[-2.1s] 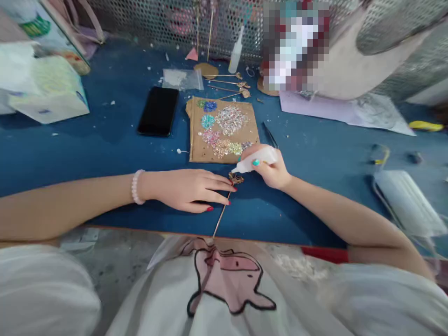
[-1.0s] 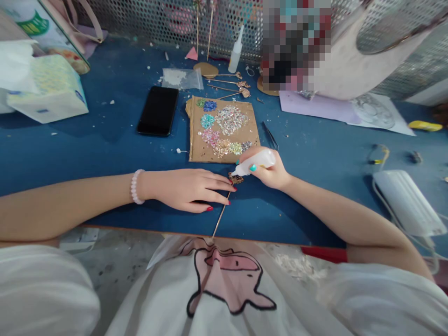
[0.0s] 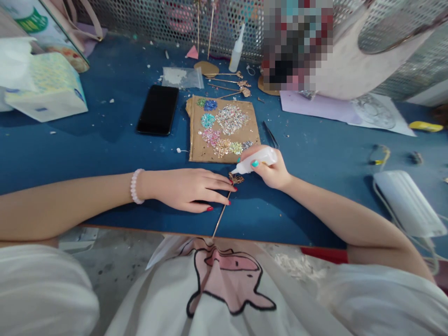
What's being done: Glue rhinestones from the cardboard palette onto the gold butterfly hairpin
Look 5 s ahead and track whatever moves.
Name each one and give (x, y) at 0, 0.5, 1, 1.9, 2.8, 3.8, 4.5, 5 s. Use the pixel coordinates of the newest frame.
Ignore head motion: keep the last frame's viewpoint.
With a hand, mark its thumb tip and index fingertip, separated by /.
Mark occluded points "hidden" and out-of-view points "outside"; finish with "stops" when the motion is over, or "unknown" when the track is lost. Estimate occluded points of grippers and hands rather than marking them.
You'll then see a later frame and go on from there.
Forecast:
right hand: (248, 163)/(241, 164) (251, 161)/(242, 163) (251, 161)/(241, 163) (239, 173)/(238, 161) (245, 169)/(242, 168) (241, 172)/(239, 169) (244, 168)/(242, 168) (241, 174)/(241, 171)

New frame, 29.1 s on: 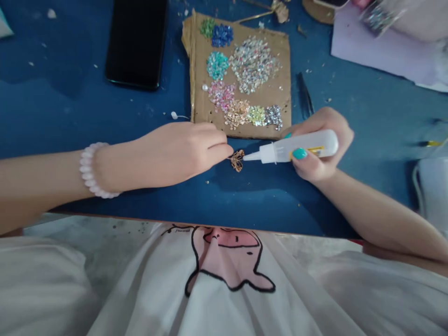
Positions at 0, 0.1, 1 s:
white glue bottle with yellow label: (298, 147) (293, 146) (386, 144)
gold butterfly hairpin: (231, 159) (224, 157) (255, 132)
left hand: (217, 152)/(223, 159) (213, 151)/(215, 158) (250, 148)/(257, 141)
right hand: (288, 153)/(287, 145) (286, 149)/(286, 144) (413, 146)/(371, 136)

